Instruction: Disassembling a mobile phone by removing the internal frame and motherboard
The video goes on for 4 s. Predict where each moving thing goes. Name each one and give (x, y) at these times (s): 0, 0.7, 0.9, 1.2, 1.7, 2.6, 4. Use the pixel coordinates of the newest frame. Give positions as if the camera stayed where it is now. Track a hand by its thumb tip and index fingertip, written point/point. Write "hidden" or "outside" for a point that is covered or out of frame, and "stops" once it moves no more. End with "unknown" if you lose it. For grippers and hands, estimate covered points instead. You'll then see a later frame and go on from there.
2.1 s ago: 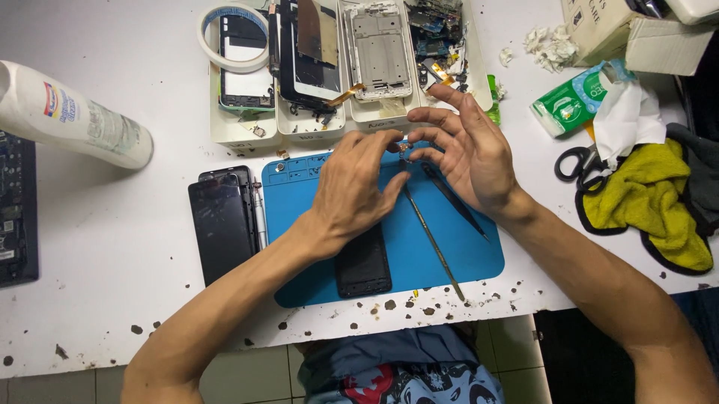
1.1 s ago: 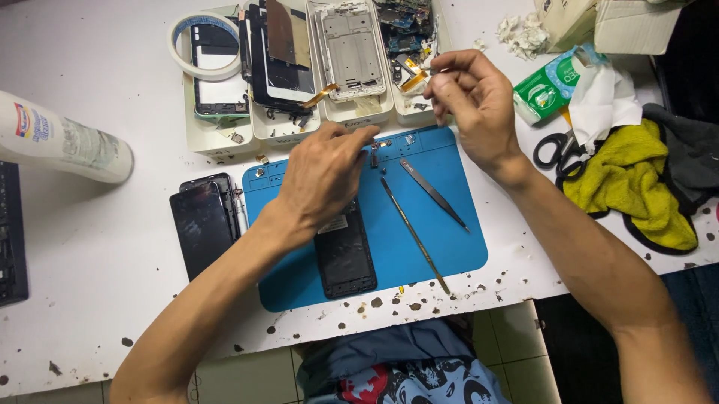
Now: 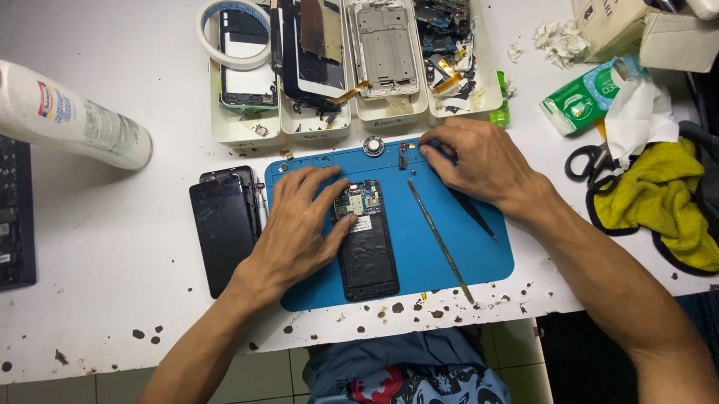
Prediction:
blue phone motherboard: (359, 200) (359, 200) (358, 200) (358, 211) (369, 240) (383, 267) (377, 238)
left hand: (349, 215)/(347, 183) (348, 214)/(347, 181) (348, 216)/(348, 186) (346, 221)/(349, 187) (357, 242)/(365, 230) (365, 264)/(364, 258) (367, 249)/(374, 247)
right hand: (424, 150)/(421, 143) (404, 172)/(396, 162) (383, 202)/(371, 168) (383, 212)/(366, 185) (381, 235)/(377, 233) (379, 260)/(373, 256) (379, 241)/(400, 247)

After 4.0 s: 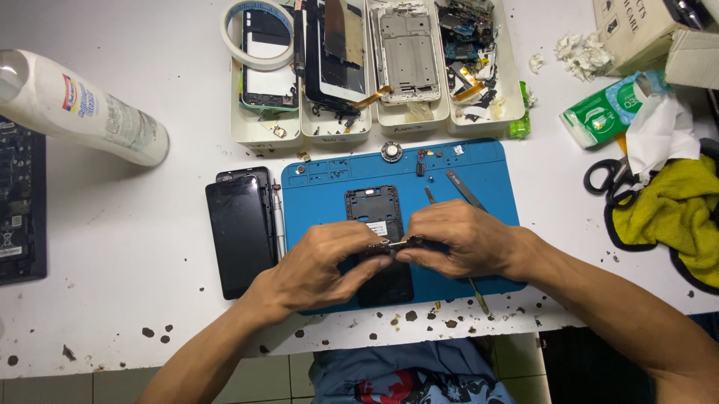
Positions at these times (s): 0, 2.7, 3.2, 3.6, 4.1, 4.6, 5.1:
blue phone motherboard: (392, 245) (373, 210) (371, 213) (371, 214) (376, 220) (387, 237) (401, 234)
left hand: (386, 256)/(393, 254) (364, 212)/(348, 232) (362, 214)/(346, 233) (363, 220)/(342, 239) (362, 230)/(357, 245) (378, 242)/(362, 253) (361, 231)/(355, 238)

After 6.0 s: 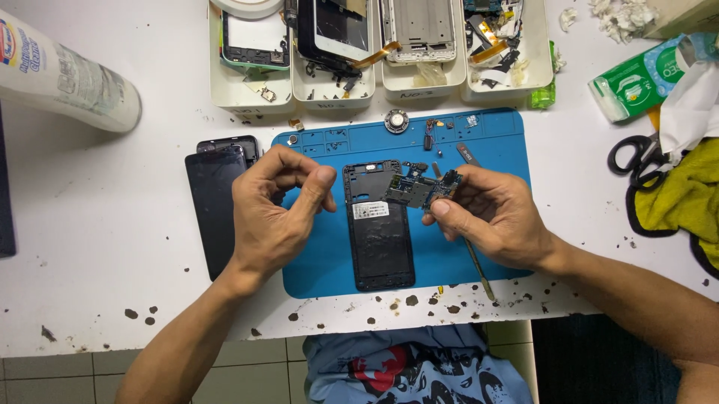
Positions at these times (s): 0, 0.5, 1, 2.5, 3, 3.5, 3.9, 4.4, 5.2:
blue phone motherboard: (420, 189) (427, 181) (435, 172) (420, 183) (407, 209) (412, 197) (419, 183) (433, 163) (311, 181)
left hand: (331, 167)/(329, 179) (332, 172)/(336, 161) (362, 220)/(363, 208) (348, 175)/(358, 166) (391, 217)/(378, 161) (348, 175)/(356, 155) (318, 152)/(341, 165) (350, 178)/(357, 175) (294, 189)/(315, 158)
right hand: (437, 205)/(430, 205) (444, 197)/(436, 195) (448, 188)/(442, 186) (438, 193)/(437, 198) (420, 221)/(436, 227) (429, 210)/(441, 220) (434, 194)/(442, 208) (457, 171)/(449, 160) (450, 228)/(464, 222)

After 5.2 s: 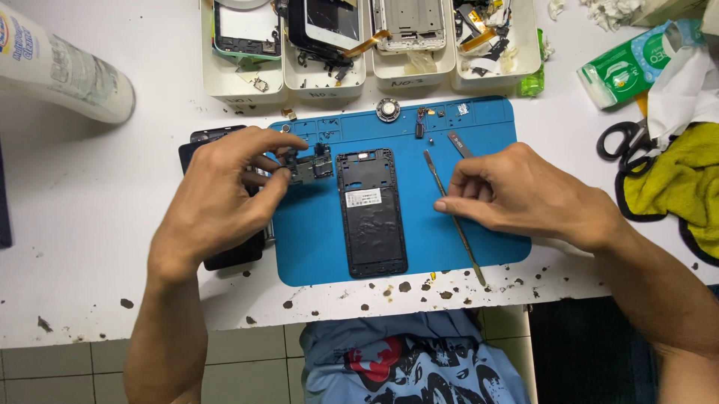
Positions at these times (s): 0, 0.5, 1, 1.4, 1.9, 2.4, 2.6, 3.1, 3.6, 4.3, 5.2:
left hand: (286, 174)/(306, 144) (280, 175)/(290, 150) (288, 188)/(296, 159) (374, 257)/(363, 214) (374, 258)/(361, 214) (374, 259)/(360, 215) (374, 258)/(359, 217) (374, 256)/(337, 207) (378, 264)/(351, 216) (379, 265)/(356, 238) (381, 268)/(346, 242)
right hand: (442, 214)/(455, 208) (455, 218)/(466, 231) (410, 246)/(396, 199) (393, 251)/(384, 189) (388, 245)/(390, 187) (390, 241)/(383, 187) (391, 240)/(388, 185) (382, 246)/(368, 193) (385, 245)/(363, 192) (408, 253)/(393, 208) (414, 283)/(394, 245)

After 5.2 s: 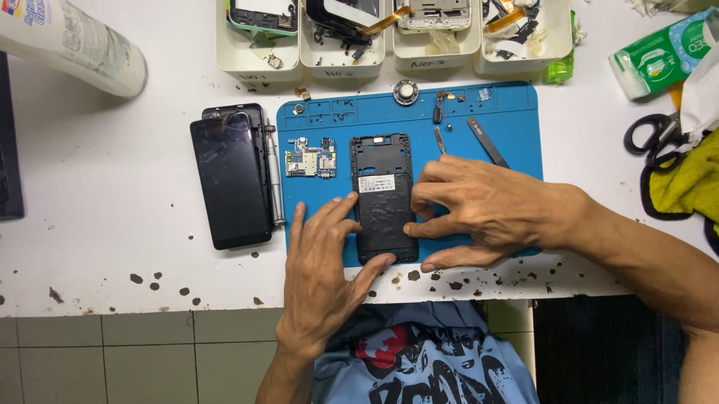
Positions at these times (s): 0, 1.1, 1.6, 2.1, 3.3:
left hand: (393, 257)/(359, 229) (394, 256)/(351, 201) (393, 255)/(357, 220) (392, 256)/(359, 223) (395, 254)/(386, 233)
right hand: (427, 273)/(407, 234) (412, 289)/(389, 244) (409, 292)/(378, 244) (399, 288)/(363, 227) (419, 232)/(412, 181)

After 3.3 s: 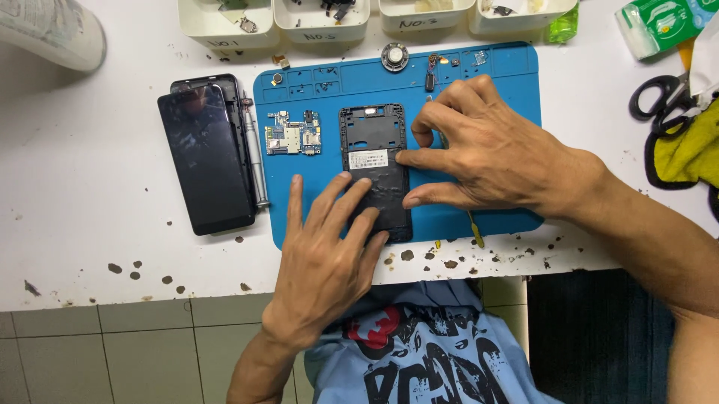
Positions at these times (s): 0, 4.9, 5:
left hand: (385, 233)/(375, 211) (408, 238)/(403, 209) (407, 241)/(401, 214)
right hand: (410, 210)/(401, 155) outside (370, 42)/(363, 18)

